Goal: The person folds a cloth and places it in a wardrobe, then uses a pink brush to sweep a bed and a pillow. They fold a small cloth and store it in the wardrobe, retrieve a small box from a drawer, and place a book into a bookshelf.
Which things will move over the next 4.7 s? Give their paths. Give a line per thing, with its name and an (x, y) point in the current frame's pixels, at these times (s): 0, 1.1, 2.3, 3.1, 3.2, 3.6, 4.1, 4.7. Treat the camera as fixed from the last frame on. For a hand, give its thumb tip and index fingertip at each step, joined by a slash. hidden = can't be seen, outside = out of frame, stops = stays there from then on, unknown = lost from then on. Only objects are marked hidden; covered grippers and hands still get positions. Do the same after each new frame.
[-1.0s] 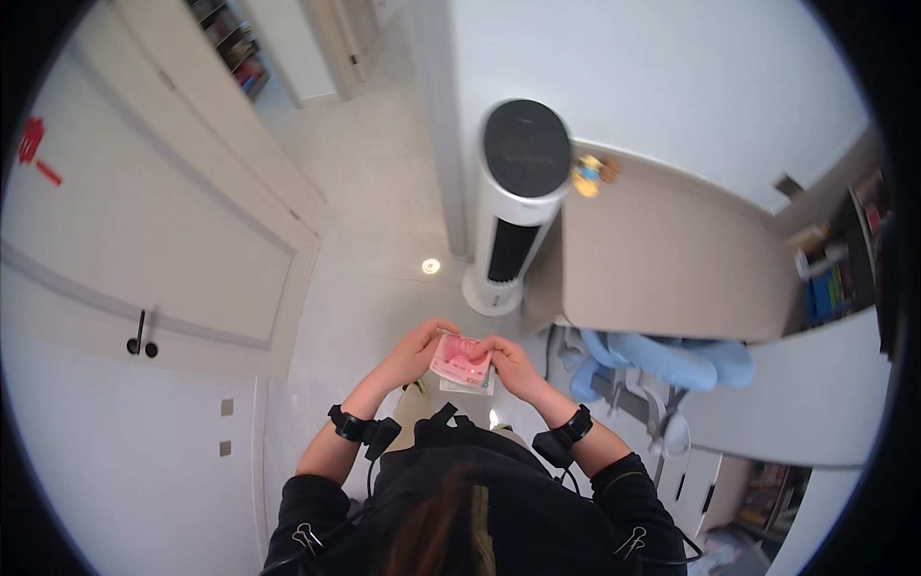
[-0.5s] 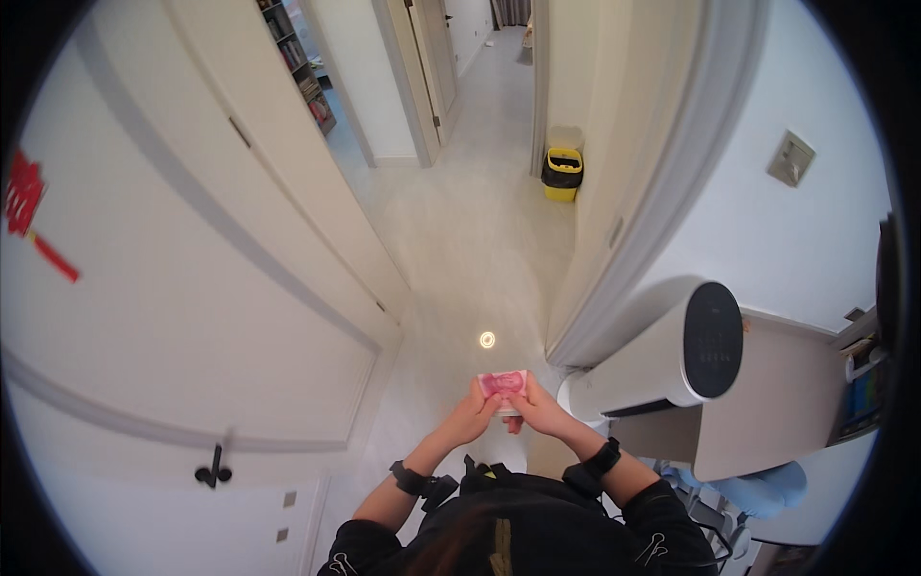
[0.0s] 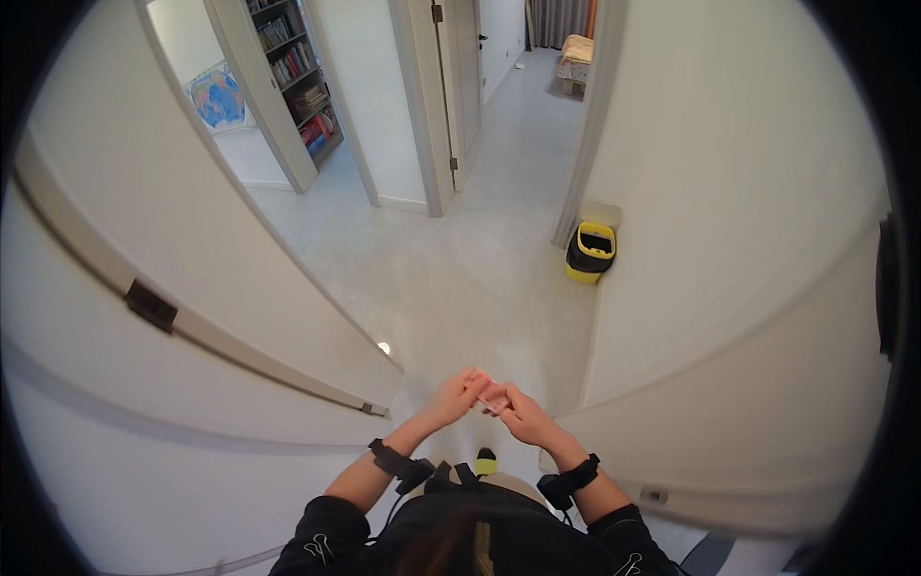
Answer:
pink banknotes: (491, 395) (316, 145) (327, 68) (315, 62) (315, 63) (312, 66) hidden hidden
left hand: (484, 380)/(482, 388) (310, 142)/(310, 146) (322, 69)/(322, 72) (301, 50)/(296, 50) stops
right hand: (501, 403)/(490, 400) (318, 144)/(321, 149) (327, 68)/(328, 68) (315, 63)/(318, 62) (315, 64)/(318, 63) (312, 67)/(314, 66) stops

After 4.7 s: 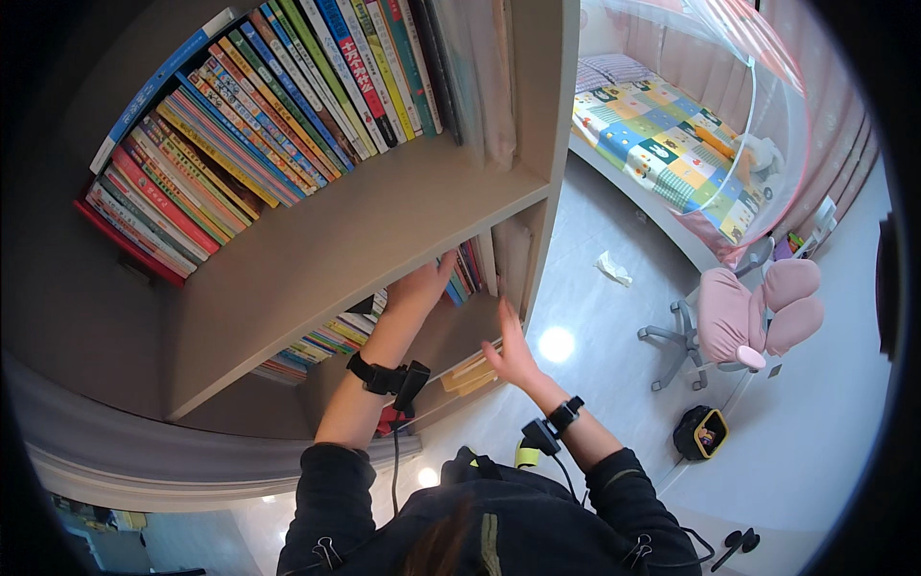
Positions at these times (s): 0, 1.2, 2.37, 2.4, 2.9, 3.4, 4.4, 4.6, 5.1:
dark book with round blue illustration: (361, 305) (359, 302) (455, 366) (454, 366) (486, 339) (475, 354) (359, 315) (363, 316) hidden
left hand: (460, 249)/(439, 224) (350, 309)/(341, 275) (387, 397)/(394, 387) (387, 395)/(394, 387) (448, 384)/(435, 359) (354, 294)/(339, 275) (341, 296)/(336, 280) (347, 301)/(342, 280) (351, 303)/(341, 285)
right hand: (486, 343)/(505, 300) (501, 362)/(507, 324) (522, 365)/(515, 345) (523, 364)/(519, 341) (508, 367)/(500, 336) (497, 385)/(497, 370) (374, 328)/(373, 295) (377, 320)/(376, 297) (372, 332)/(374, 317)

